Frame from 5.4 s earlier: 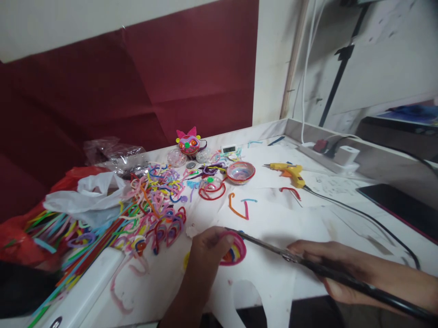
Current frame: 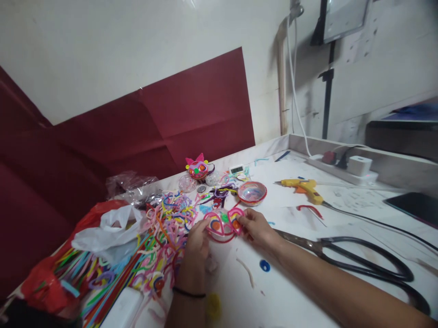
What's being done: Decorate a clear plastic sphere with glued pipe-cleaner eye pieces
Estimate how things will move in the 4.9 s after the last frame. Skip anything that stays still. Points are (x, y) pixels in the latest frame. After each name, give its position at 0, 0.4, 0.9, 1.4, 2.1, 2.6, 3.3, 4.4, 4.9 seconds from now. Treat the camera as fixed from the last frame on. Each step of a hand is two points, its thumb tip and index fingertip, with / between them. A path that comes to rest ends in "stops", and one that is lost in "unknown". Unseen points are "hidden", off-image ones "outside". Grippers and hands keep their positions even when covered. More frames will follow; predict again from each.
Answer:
pink teardrop pipe-cleaner eye piece: (215, 224) (214, 226) (210, 228) (206, 227) (207, 229) (208, 229) (208, 228) stops
pink teardrop pipe-cleaner eye piece: (236, 220) (237, 222) (237, 224) (238, 206) (235, 204) (232, 208) (235, 209) (236, 209) (238, 207)
right hand: (237, 215)/(241, 219) (237, 217)/(243, 221) (235, 219)/(242, 223) (236, 206)/(241, 207) (234, 200)/(238, 206) (231, 203)/(238, 213) (237, 204)/(239, 207) (236, 206)/(238, 213) (236, 205)/(242, 211)

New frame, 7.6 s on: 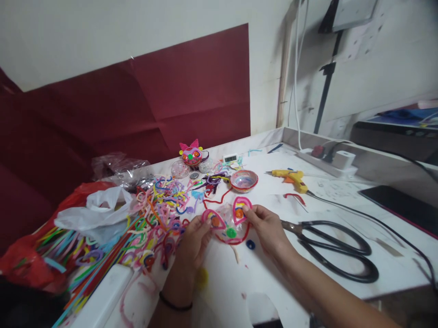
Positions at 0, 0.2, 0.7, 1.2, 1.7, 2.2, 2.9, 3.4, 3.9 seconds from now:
left hand: (215, 219)/(212, 220) (216, 220)/(211, 222) (216, 220)/(208, 210) (216, 222)/(212, 209) (215, 220)/(214, 209) (218, 222)/(221, 209) (225, 228)/(222, 210) stops
right hand: (242, 206)/(247, 217) (244, 207)/(246, 214) (244, 209)/(250, 212) (245, 209)/(248, 203) (242, 211)/(250, 207) stops

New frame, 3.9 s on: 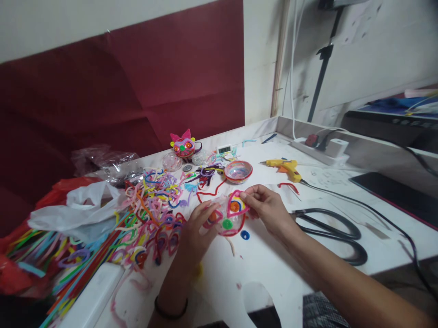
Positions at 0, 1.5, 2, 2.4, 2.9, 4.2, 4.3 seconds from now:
left hand: (217, 223)/(217, 205) (216, 223)/(218, 205) (216, 224)/(219, 206) (216, 223)/(219, 205) (218, 223)/(220, 204) (213, 216)/(215, 203) (213, 215)/(216, 202)
right hand: (239, 192)/(245, 197) (238, 206)/(228, 204) (231, 213)/(229, 206) (231, 212)/(230, 206) (230, 213)/(230, 207) (231, 211)/(234, 208) (231, 211)/(235, 208)

